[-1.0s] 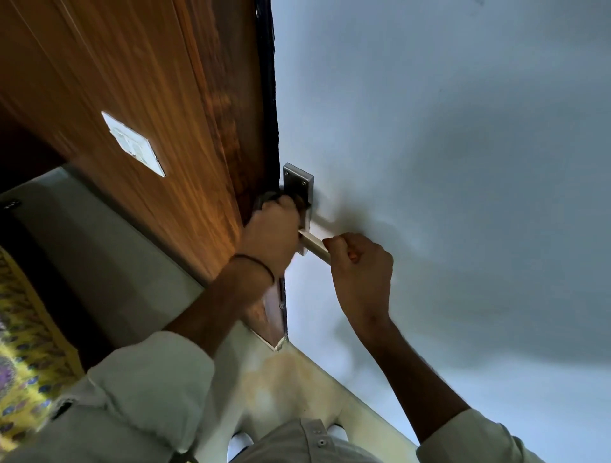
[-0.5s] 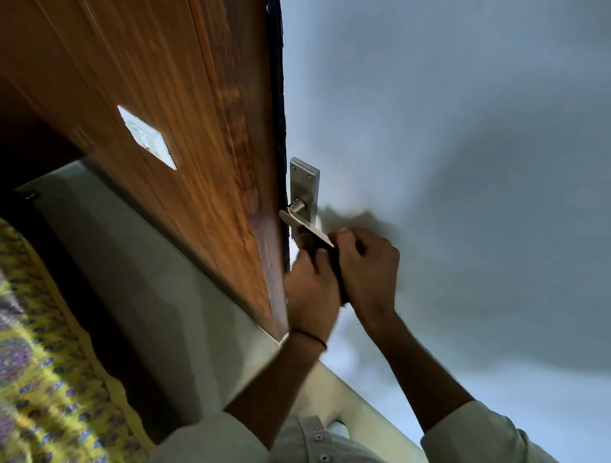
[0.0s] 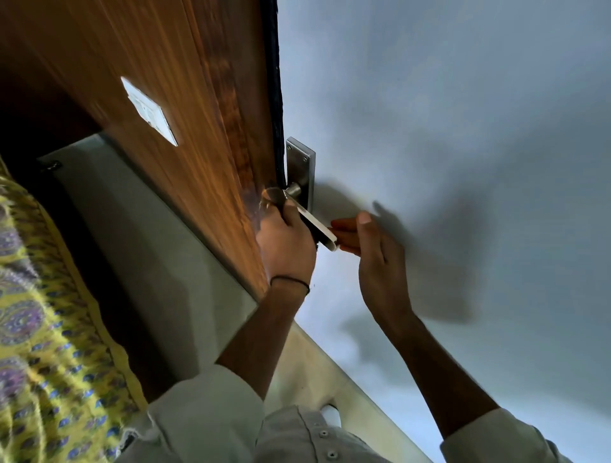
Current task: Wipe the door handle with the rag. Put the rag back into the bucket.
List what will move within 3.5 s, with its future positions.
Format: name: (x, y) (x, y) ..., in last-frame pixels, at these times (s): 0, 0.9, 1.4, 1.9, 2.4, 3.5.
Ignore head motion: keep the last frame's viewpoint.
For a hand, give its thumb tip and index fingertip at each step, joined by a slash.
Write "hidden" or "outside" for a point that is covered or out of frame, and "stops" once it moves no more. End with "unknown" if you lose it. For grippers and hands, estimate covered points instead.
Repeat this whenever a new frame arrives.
folded dark brown rag: (289, 210) (275, 200) (334, 234) (303, 308) (305, 417) outside
left hand: (282, 199)/(285, 204) (286, 205)/(279, 198) (330, 268)/(342, 234) (296, 291)/(307, 292) (308, 375)/(321, 379) outside
right hand: (366, 215)/(336, 224) (364, 229)/(339, 229) (371, 229)/(348, 229) (393, 286)/(362, 284) (323, 427)/(326, 412) outside

